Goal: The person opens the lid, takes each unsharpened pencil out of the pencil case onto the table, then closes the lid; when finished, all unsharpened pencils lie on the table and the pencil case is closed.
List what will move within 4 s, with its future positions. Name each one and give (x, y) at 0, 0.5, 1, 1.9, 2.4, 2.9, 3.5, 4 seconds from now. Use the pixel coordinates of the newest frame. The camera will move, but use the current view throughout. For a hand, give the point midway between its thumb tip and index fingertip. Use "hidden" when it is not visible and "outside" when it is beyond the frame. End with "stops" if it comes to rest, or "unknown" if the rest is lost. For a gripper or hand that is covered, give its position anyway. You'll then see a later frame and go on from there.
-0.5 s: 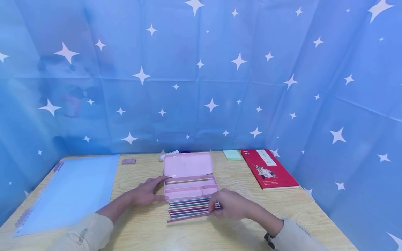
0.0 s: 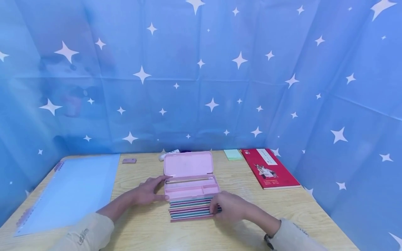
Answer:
yellow striped pencil: (190, 181) (190, 181) (190, 181) (190, 182) (190, 184) (190, 181) (194, 187) (196, 199)
right hand: (218, 218) (217, 214) (208, 189) (202, 182) (200, 184) (200, 182) (207, 189) (210, 203)

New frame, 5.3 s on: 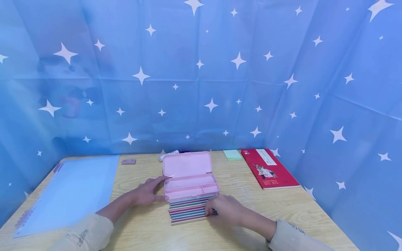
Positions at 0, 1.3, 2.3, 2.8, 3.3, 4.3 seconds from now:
pink pencil case: (189, 178) (189, 178) (190, 178) (190, 178) (193, 182) (194, 188)
left hand: (173, 187) (179, 172) (174, 164) (168, 163) (170, 172) (178, 188)
right hand: (213, 218) (204, 174) (213, 159) (214, 160) (221, 162) (217, 184)

